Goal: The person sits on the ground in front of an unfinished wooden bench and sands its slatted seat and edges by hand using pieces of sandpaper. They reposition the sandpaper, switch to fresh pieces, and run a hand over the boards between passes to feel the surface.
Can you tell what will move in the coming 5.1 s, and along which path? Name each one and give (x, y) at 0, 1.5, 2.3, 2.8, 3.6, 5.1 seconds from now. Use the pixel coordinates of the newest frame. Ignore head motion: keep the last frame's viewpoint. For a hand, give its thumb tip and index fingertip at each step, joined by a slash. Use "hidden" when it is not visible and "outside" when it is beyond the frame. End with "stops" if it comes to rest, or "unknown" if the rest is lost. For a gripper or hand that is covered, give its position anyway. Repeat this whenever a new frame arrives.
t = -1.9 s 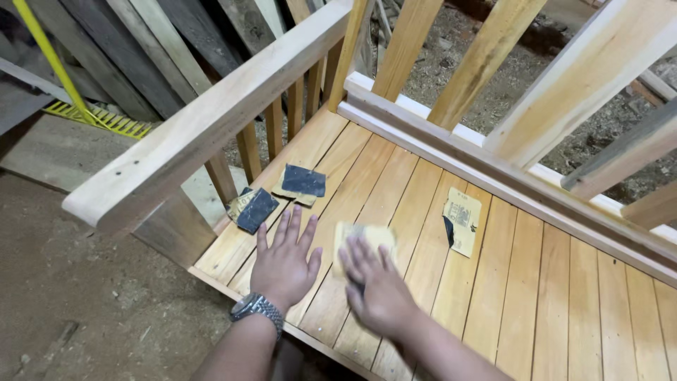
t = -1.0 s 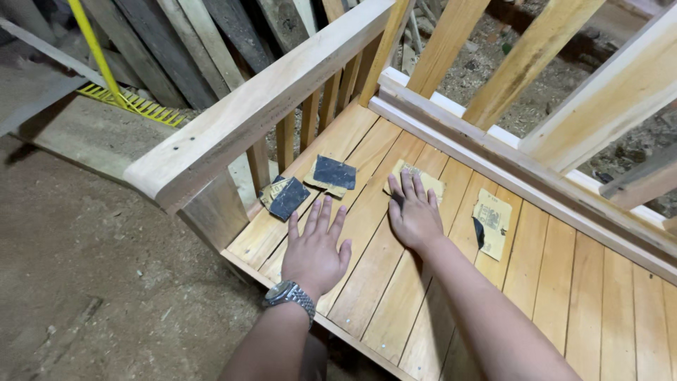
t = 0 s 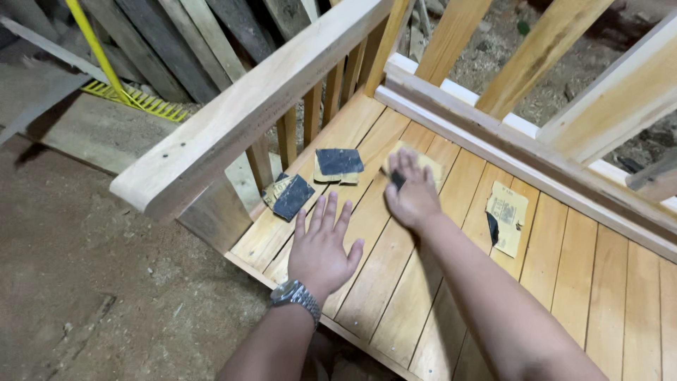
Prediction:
black and tan sandpaper sheet: (411, 168) (427, 169) (417, 182) (417, 187) (415, 187) (396, 198)
left hand: (359, 239)/(346, 199) (371, 237)/(352, 197) (371, 235)/(352, 195) (371, 232)/(352, 193) (369, 233)/(350, 194) (361, 236)/(343, 195)
right hand: (390, 187)/(392, 153) (403, 178)/(413, 148) (401, 203)/(396, 168) (404, 204)/(398, 170) (397, 204)/(403, 171) (383, 213)/(383, 179)

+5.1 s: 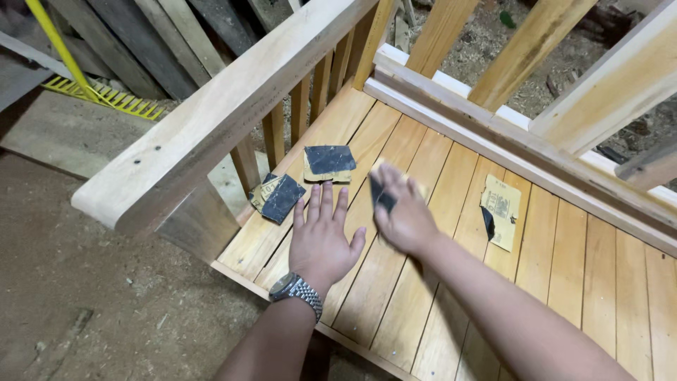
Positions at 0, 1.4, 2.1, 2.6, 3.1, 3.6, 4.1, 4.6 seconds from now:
black and tan sandpaper sheet: (395, 188) (421, 158) (417, 218) (409, 215) (397, 220) (377, 208) (387, 195) (407, 220)
right hand: (382, 204)/(380, 169) (399, 167)/(407, 136) (413, 243)/(407, 200) (406, 239)/(403, 197) (400, 242)/(395, 199) (379, 229)/(372, 187) (377, 209)/(376, 171) (410, 216)/(398, 215)

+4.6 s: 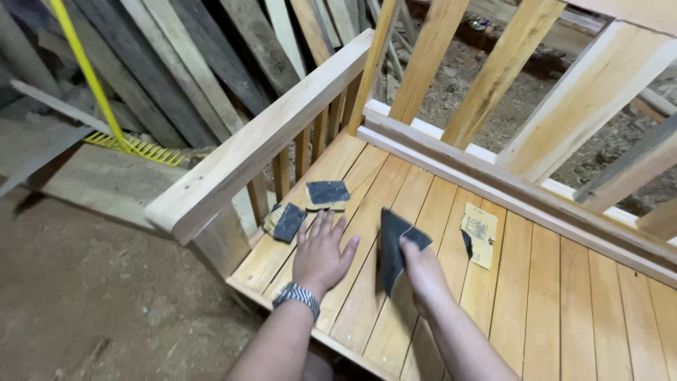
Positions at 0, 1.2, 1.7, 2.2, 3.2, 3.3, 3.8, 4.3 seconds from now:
black and tan sandpaper sheet: (400, 243) (355, 236) (357, 233) (373, 243) (352, 270) (337, 256) (319, 254) (303, 242)
left hand: (355, 240)/(342, 219) (387, 249)/(376, 216) (385, 247)/(382, 216) (393, 260)/(400, 233) (364, 289)/(366, 255) (347, 272)/(348, 240) (335, 272)/(330, 240) (320, 267)/(313, 232)
right hand: (402, 240)/(393, 240) (445, 284)/(457, 257) (447, 282)/(458, 256) (446, 283)/(458, 256) (448, 278)/(460, 251) stops

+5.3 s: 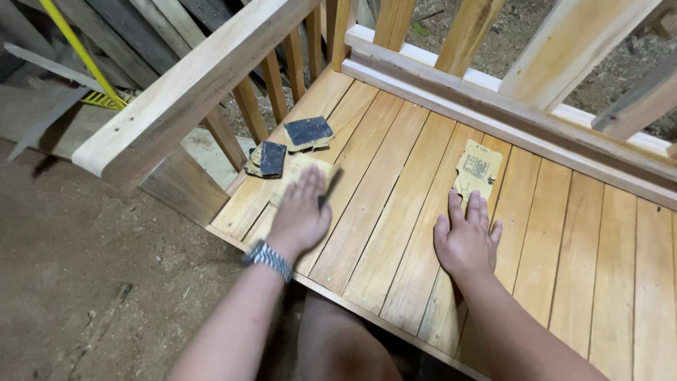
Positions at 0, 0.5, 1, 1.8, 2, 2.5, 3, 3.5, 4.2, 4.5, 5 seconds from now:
black and tan sandpaper sheet: (307, 183) (326, 179) (345, 192) (363, 208) (374, 209) (395, 198) (402, 232) (418, 238) (408, 260) (403, 244) (410, 279)
left hand: (329, 207)/(323, 173) (345, 204)/(343, 172) (368, 215)/(365, 181) (382, 232)/(389, 199) (395, 240)/(400, 205) (414, 228)/(422, 196) (419, 255)/(423, 223) (435, 264)/(439, 227) (427, 286)/(425, 245) (423, 264)/(419, 227) (421, 306)/(429, 264)
right hand: (442, 220)/(456, 191) (441, 221)/(455, 192) (439, 223)/(454, 194) (439, 222)/(454, 194) (437, 221)/(453, 193) (439, 218)/(453, 191) (457, 246)/(459, 216) (477, 256)/(485, 228) (470, 262)/(481, 232) stops

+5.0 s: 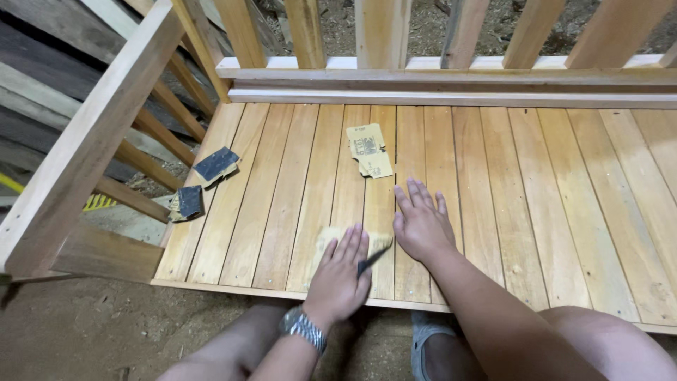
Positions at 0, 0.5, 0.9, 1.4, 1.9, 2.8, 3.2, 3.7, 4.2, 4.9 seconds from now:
black and tan sandpaper sheet: (351, 252) (331, 247) (328, 266) (322, 249) (329, 251) (345, 236) (320, 228) (318, 273) (303, 284) (339, 278)
left hand: (367, 270)/(363, 233) (345, 261)/(339, 225) (345, 287)/(343, 249) (339, 263)/(333, 228) (345, 269)/(341, 231) (363, 252)/(355, 216) (337, 241)/(332, 206) (337, 292)/(331, 251) (329, 304)/(311, 263) (363, 306)/(349, 260)
right hand: (398, 216)/(398, 187) (398, 214)/(398, 184) (398, 214)/(398, 184) (398, 214)/(398, 185) (398, 216)/(398, 186) (397, 214)/(397, 185) (398, 210)/(398, 183) (398, 205)/(398, 178) (404, 221)/(406, 200) (383, 232)/(383, 209)

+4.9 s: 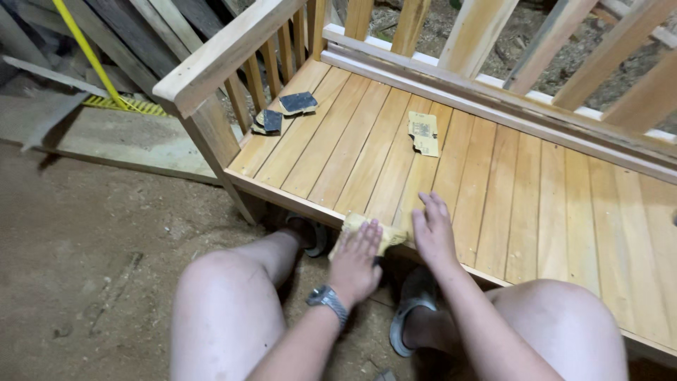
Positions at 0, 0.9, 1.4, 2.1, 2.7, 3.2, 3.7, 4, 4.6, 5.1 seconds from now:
black and tan sandpaper sheet: (366, 237) (352, 221) (353, 236) (336, 232) (374, 214) (363, 203) (355, 173) (360, 176) (353, 198) (354, 233)
left hand: (379, 266)/(380, 225) (371, 249)/(373, 211) (345, 233)/(345, 208) (319, 210)/(327, 200) (315, 161)/(308, 149) (360, 191)/(340, 173) (342, 176)/(334, 166) (340, 171)/(347, 175) (353, 181)/(355, 187) (342, 212)/(329, 210)
right hand: (416, 210)/(421, 193) (384, 255)/(385, 222) (379, 261)/(376, 224) (370, 255)/(361, 223) (399, 210)/(395, 201) (378, 199)/(372, 190) (374, 195)/(370, 188) (388, 196)/(383, 189) (354, 216)/(370, 181) (361, 221)/(367, 220)

